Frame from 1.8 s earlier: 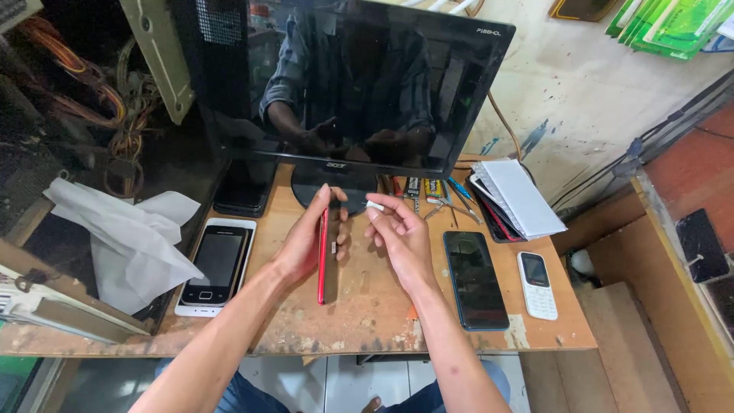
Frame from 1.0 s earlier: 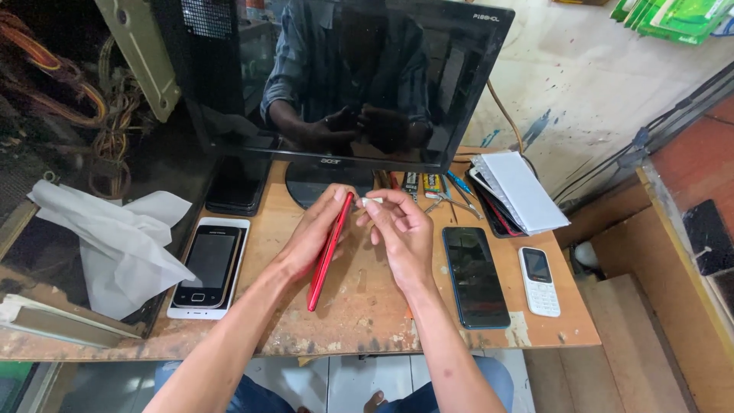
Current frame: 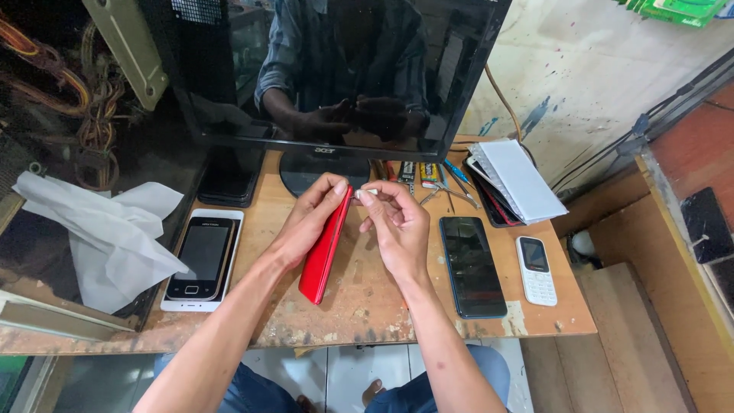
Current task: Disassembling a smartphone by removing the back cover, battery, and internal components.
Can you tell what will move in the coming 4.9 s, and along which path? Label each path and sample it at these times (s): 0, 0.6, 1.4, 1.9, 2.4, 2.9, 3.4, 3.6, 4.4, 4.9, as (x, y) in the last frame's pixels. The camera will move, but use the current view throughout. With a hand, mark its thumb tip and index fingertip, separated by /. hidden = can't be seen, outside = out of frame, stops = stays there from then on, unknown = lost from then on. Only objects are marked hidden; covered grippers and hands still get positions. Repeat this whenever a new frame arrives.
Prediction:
red smartphone with cracked screen: (325, 245) (326, 246) (329, 242) (329, 242) (316, 235) (308, 234) (307, 234) (318, 237) (255, 224) (297, 228)
SIM ejector pin with white handle: (369, 192) (370, 193) (366, 191) (366, 191) (357, 208) (363, 212) (363, 212) (363, 212) (363, 212) hidden
left hand: (344, 182)/(350, 193) (342, 183)/(349, 190) (349, 184)/(348, 192) (351, 185)/(350, 196) (313, 164)/(321, 189) (299, 170)/(313, 191) (299, 171)/(313, 195) (312, 175)/(326, 201) (230, 154)/(255, 173) (284, 161)/(309, 179)
right hand: (362, 195)/(362, 186) (362, 197)/(364, 186) (358, 195)/(359, 185) (358, 195)/(359, 187) (361, 218)/(359, 208) (368, 217)/(363, 209) (371, 201)/(373, 192) (372, 202)/(373, 197) (296, 226)/(286, 222) (335, 207)/(325, 195)

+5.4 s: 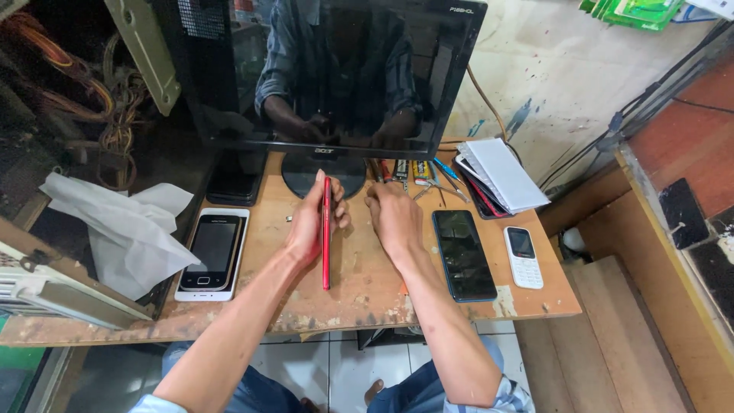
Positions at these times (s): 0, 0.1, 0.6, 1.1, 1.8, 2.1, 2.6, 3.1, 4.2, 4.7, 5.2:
red smartphone with cracked screen: (327, 232) (328, 231) (326, 235) (351, 229) (356, 230) stops
SIM card tray: hidden hidden hidden hidden hidden hidden hidden hidden (329, 198) (328, 198) (303, 182)
left hand: (320, 170)/(336, 190) (321, 170)/(338, 191) (321, 173)/(356, 183) (326, 182)/(339, 182) (329, 201)/(333, 199) (330, 205)/(328, 201) (331, 207)/(331, 202) (332, 203)/(331, 202) (325, 196)/(326, 199) (319, 196)/(322, 197) (285, 180)/(287, 183)
right hand: (370, 200)/(369, 196) (368, 199)/(367, 197) (336, 204)/(344, 189) (360, 195)/(358, 193) (360, 195)/(362, 192) (360, 196)/(362, 193) (361, 196)/(363, 193) (361, 197)/(363, 194) (361, 197)/(363, 196) (363, 198)/(364, 196) (370, 195)/(369, 193)

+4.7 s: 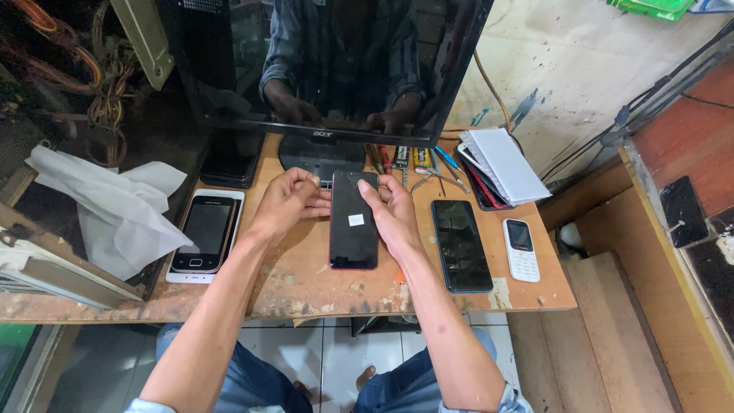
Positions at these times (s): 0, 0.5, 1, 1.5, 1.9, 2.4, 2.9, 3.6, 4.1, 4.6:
red smartphone with cracked screen: (354, 220) (357, 218) (358, 217) (357, 217) (356, 218) (341, 211) (339, 214) (335, 219) (334, 220) (331, 215)
SIM card tray: (325, 184) (299, 166) (301, 171) hidden hidden hidden hidden hidden hidden hidden
left hand: (316, 181)/(318, 182) (281, 163)/(283, 166) (292, 168)/(293, 171) (296, 173)/(298, 184) (303, 156)/(300, 171) (329, 184)/(332, 175) (371, 202)/(345, 163) (370, 211)/(342, 167) (370, 223)/(341, 163) (362, 203)/(335, 170)
right hand: (361, 184)/(362, 183) (368, 182)/(367, 179) (367, 182)/(368, 180) (366, 183)/(367, 180) (365, 182)/(364, 180) (370, 178)/(356, 173) (365, 184)/(363, 157) (370, 187)/(365, 168) (371, 194)/(365, 176) (358, 199)/(363, 174)

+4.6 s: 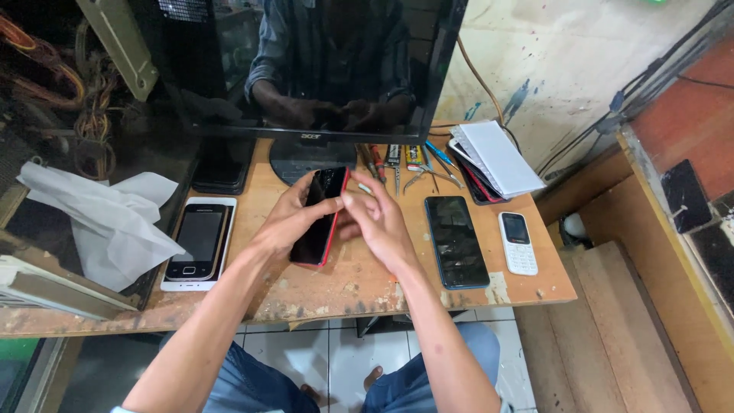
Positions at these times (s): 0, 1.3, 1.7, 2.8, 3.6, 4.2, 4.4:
left hand: (349, 203)/(323, 171) (346, 198)/(306, 162) (344, 197)/(306, 163) (312, 182)/(321, 150) (323, 189)/(326, 153) (323, 184)/(326, 155) (320, 180)/(326, 155)
right hand: (345, 199)/(351, 173) (338, 269)/(340, 207) (338, 264)/(338, 207) (355, 235)/(349, 203) (333, 251)/(341, 206) (337, 279)/(339, 213) (332, 280)/(345, 204)

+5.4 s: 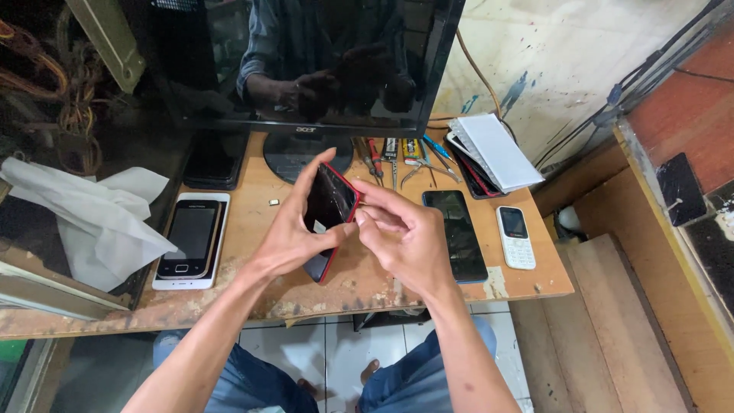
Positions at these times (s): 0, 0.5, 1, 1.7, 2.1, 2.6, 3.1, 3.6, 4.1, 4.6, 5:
red smartphone with cracked screen: (328, 220) (325, 217) (327, 211) (326, 200) (325, 197) (326, 201) (323, 201) (316, 196) (312, 196) stops
left hand: (353, 231)/(335, 152) (349, 230)/(333, 154) (351, 220)/(334, 149) (353, 203)/(326, 138) (354, 201)/(323, 135) (343, 184)/(328, 139) (341, 180)/(322, 137) (348, 182)/(304, 113) (345, 178)/(296, 116) (342, 174)/(287, 117) (339, 171)/(281, 120)
right hand: (364, 223)/(358, 186) (357, 211)/(352, 179) (356, 206)/(349, 179) (357, 197)/(353, 170) (356, 195)/(348, 165) (355, 188)/(348, 160) (338, 212)/(350, 159) (329, 237)/(326, 211) (328, 253)/(323, 204) (330, 256)/(327, 205) (328, 254)/(315, 230)

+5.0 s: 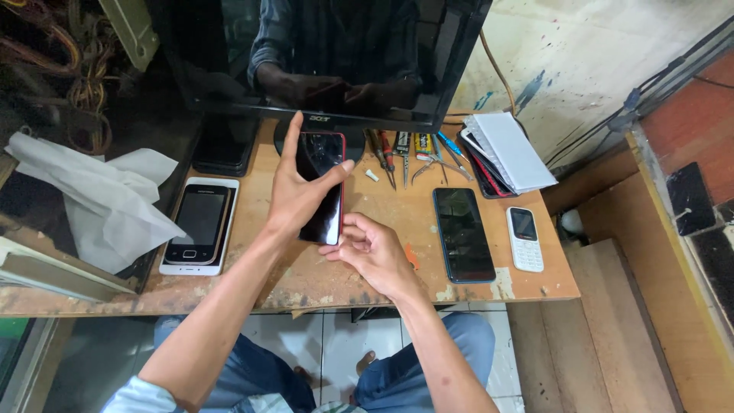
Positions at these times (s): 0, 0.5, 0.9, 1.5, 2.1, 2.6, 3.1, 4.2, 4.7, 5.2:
red smartphone with cracked screen: (321, 188) (336, 204) (341, 209) (342, 203) (351, 203) (350, 210) (349, 211) (351, 197) stops
thin metal pry tool: (454, 158) (454, 158) (454, 158) (454, 158) (454, 158) (454, 158) (454, 158) hidden hidden (460, 178)
left hand: (354, 163)/(296, 107) (368, 208)/(335, 117) (368, 223)/(356, 136) (372, 215)/(356, 150) (378, 218)/(357, 142) (361, 228)/(361, 153) (360, 231)/(376, 160) (360, 221)/(366, 152) stops
right hand: (338, 246)/(325, 221) (355, 230)/(362, 181) (373, 200)/(368, 159) (376, 203)/(370, 162) (384, 206)/(381, 175) (387, 204)/(382, 175) (381, 198)/(377, 168) (462, 168)/(458, 166) (457, 174)/(460, 164) (464, 186)/(458, 182)

